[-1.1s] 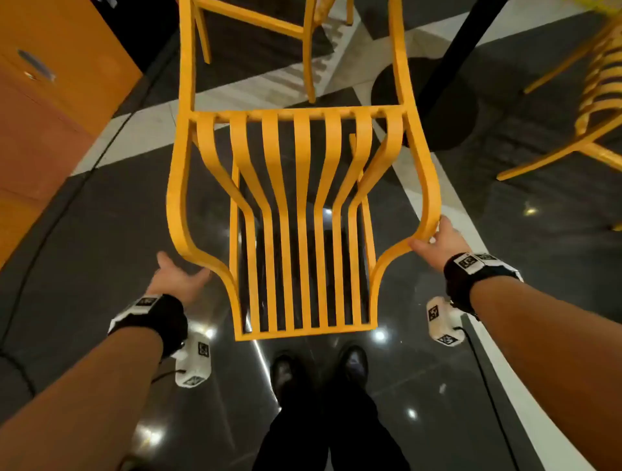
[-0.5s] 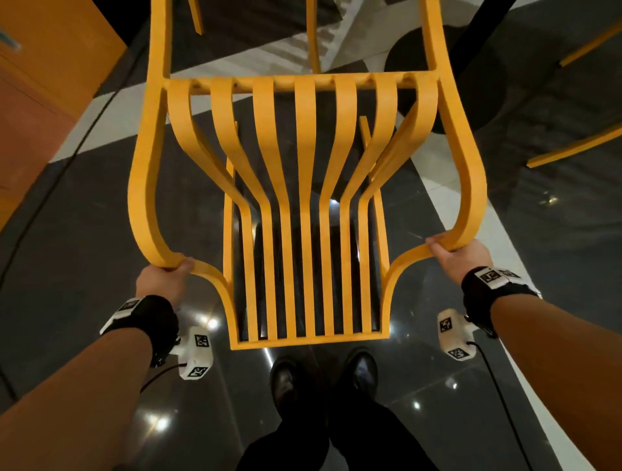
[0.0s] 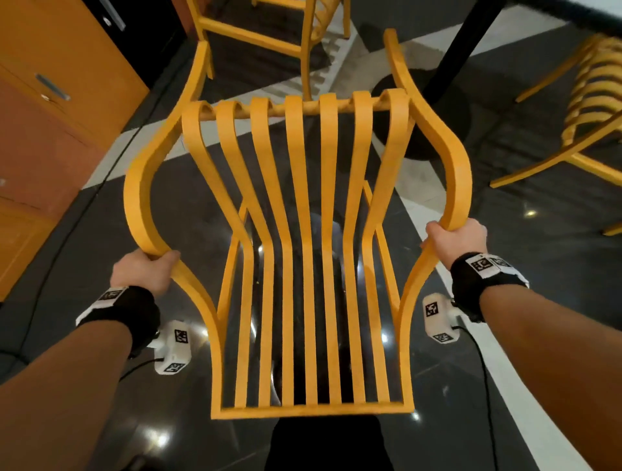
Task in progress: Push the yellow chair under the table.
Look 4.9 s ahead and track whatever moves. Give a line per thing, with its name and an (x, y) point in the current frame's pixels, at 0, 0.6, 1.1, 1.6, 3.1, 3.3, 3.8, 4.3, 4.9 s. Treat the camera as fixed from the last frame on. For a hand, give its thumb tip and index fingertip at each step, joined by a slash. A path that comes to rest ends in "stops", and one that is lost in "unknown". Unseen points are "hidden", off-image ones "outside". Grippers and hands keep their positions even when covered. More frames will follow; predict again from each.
yellow slatted armchair: (306, 238) (309, 240) (304, 237) (305, 211) (403, 204) (405, 183) (405, 171) (425, 145) (442, 126)
left hand: (177, 247)/(170, 267) (298, 423)/(295, 359) (260, 427)/(300, 373) (265, 392)/(300, 328) (336, 260)/(306, 243) (375, 203)/(331, 188) (358, 160)/(374, 148) (408, 87)/(416, 84) (450, 42)/(448, 49)
right hand: (433, 227)/(429, 242) (451, 195)/(455, 203) (456, 170)/(453, 173) (364, 416)/(375, 328) (554, 349)/(557, 342) (587, 282)/(614, 283) (616, 253)/(618, 250) outside outside

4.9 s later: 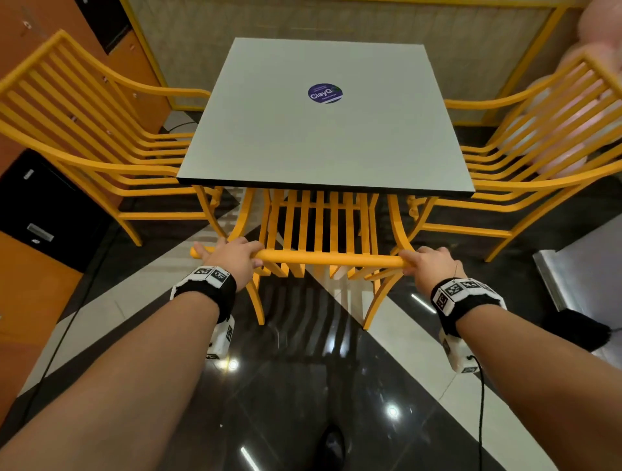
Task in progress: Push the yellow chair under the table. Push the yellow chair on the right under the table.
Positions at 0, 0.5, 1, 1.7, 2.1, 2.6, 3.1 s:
yellow slatted armchair: (317, 248) (315, 249) (334, 248) stops
left hand: (259, 257)/(263, 255) (257, 287)/(260, 249) unknown
right hand: (408, 269)/(401, 262) (417, 292)/(418, 258) unknown

